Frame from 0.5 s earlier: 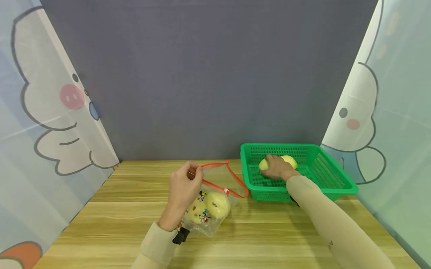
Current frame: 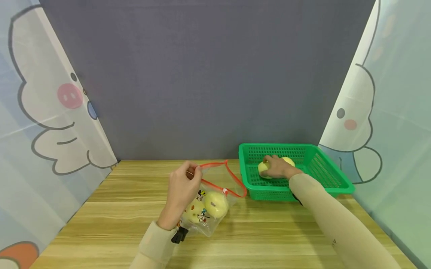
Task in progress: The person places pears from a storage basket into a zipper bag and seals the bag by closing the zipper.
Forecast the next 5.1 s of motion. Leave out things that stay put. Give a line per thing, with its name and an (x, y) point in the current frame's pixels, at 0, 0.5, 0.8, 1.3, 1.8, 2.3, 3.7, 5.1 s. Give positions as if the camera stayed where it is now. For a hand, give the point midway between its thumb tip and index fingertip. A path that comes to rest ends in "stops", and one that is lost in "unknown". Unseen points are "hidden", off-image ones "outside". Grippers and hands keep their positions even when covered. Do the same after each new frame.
yellow pear: (266, 170) (265, 174) (265, 177) (269, 178) (268, 167) (262, 164) (230, 173) (201, 193)
right hand: (263, 170) (261, 173) (257, 181) (259, 180) (259, 165) (254, 160) (223, 168) (219, 169)

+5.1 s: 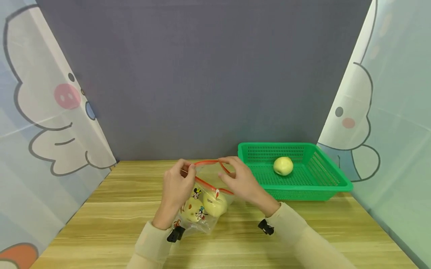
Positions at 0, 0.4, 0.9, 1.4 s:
right hand: (216, 168) (222, 167) (237, 156) (256, 144)

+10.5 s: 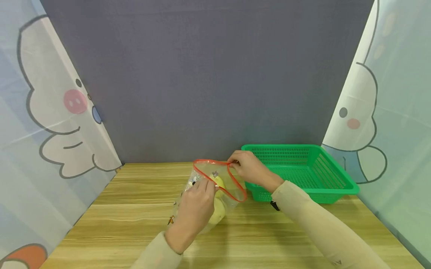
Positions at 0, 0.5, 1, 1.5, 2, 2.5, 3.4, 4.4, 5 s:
clear zipper bag with red seal: (215, 191) (201, 186) (205, 190) (214, 185) (219, 189) (218, 189) stops
yellow pear: (215, 185) (211, 184) (230, 200) (238, 193) (243, 198) (241, 198) (240, 199) stops
left hand: (213, 192) (176, 163) (155, 151) (163, 150) (173, 154) (169, 155) stops
right hand: (228, 167) (230, 159) (245, 152) (258, 153) (262, 154) (255, 151) (184, 152) (173, 157) (179, 157)

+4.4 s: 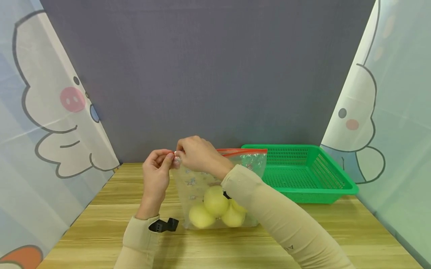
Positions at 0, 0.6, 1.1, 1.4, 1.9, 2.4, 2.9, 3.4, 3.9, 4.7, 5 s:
right hand: (174, 156) (180, 157) (176, 156) (179, 156) (182, 156) (185, 156) (188, 156) (190, 156) (194, 156) (200, 157) (204, 157)

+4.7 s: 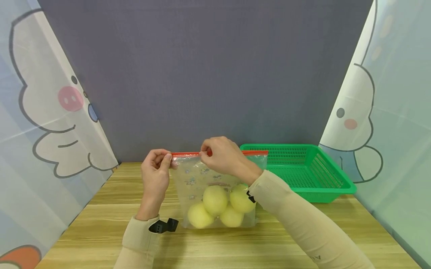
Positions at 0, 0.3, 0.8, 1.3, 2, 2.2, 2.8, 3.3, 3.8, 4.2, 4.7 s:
right hand: (199, 156) (204, 156) (207, 157) (209, 157) (213, 157) (215, 157) (218, 157) (221, 157) (227, 157) (232, 158) (235, 157)

